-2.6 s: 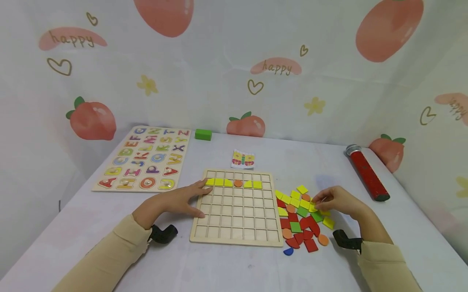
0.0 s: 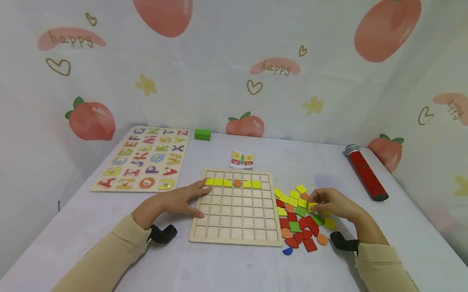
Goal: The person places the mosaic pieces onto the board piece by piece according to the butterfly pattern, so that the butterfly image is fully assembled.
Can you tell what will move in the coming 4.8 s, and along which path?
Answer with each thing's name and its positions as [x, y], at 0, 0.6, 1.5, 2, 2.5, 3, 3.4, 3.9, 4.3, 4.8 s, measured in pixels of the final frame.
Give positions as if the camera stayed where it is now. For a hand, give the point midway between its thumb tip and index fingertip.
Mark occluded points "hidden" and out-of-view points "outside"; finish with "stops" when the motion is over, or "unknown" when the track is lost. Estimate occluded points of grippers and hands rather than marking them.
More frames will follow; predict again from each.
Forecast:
yellow square tile: [312, 207] [295, 191] [266, 185] stops
yellow square tile: [284, 198] [284, 198] [284, 198] [284, 198] [284, 198] [283, 197] [281, 191] [241, 184] [212, 186] [208, 189]
right hand: [307, 208] [291, 190] [263, 183] [263, 185] [271, 188] [281, 199] [279, 189] [239, 182] [211, 184] [205, 188]

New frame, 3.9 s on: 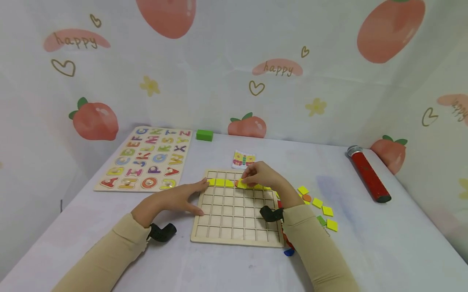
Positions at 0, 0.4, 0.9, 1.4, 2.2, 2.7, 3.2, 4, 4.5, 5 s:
yellow square tile: [242, 184] [214, 186] [209, 189] stops
orange round tile: [307, 198] [307, 198] [307, 198] [307, 198] [307, 198] [307, 198] [306, 197] [297, 188] [268, 183] [236, 184]
right hand: [240, 182] [212, 184] [206, 188] [211, 186] [267, 179] [297, 189] [305, 198] [294, 186] [265, 182] [234, 182]

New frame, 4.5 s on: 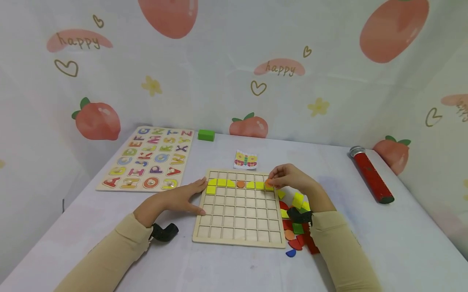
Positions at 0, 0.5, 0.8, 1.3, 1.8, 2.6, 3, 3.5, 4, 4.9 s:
orange round tile: [270, 183] [238, 184] [225, 186] [221, 191] stops
yellow square tile: [304, 190] [304, 190] [304, 190] [304, 190] [304, 190] [304, 190] [304, 190] [304, 190] [303, 189] [286, 181]
right hand: [267, 182] [235, 182] [222, 185] [218, 190] [218, 191] [260, 183] [284, 184] [299, 183] [302, 189] [285, 181]

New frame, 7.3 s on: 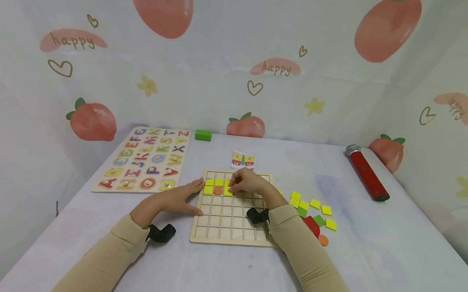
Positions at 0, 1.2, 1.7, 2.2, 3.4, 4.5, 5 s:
green square tile: [319, 220] [319, 220] [319, 220] [319, 220] [321, 217] [276, 193] [254, 190]
right hand: [227, 191] [272, 190] [294, 203] [314, 218] [317, 216] [273, 191] [252, 188]

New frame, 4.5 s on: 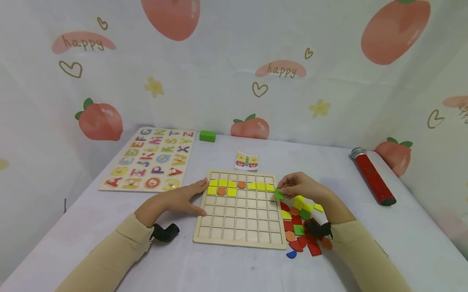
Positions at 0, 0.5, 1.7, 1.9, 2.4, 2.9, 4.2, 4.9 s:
green square tile: [279, 195] [258, 191] [241, 193] stops
yellow square tile: [300, 198] [300, 198] [300, 198] [300, 198] [300, 198] [300, 198] [299, 198] [275, 188]
right hand: [277, 192] [256, 189] [241, 189] [243, 189] [261, 190] [283, 191] [295, 194] [273, 185]

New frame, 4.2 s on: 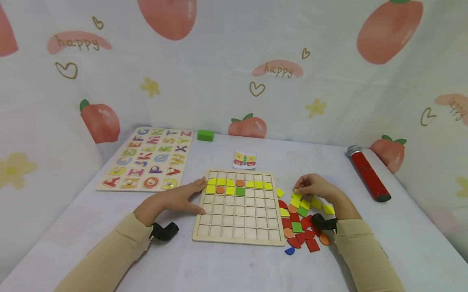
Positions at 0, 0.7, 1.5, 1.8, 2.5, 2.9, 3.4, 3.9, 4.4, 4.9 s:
yellow square tile: [297, 195] [273, 186] [252, 189] [250, 192] stops
right hand: [293, 192] [271, 183] [250, 187] [248, 189] [251, 190] [266, 189] [287, 201] [289, 211] [290, 212] [288, 204]

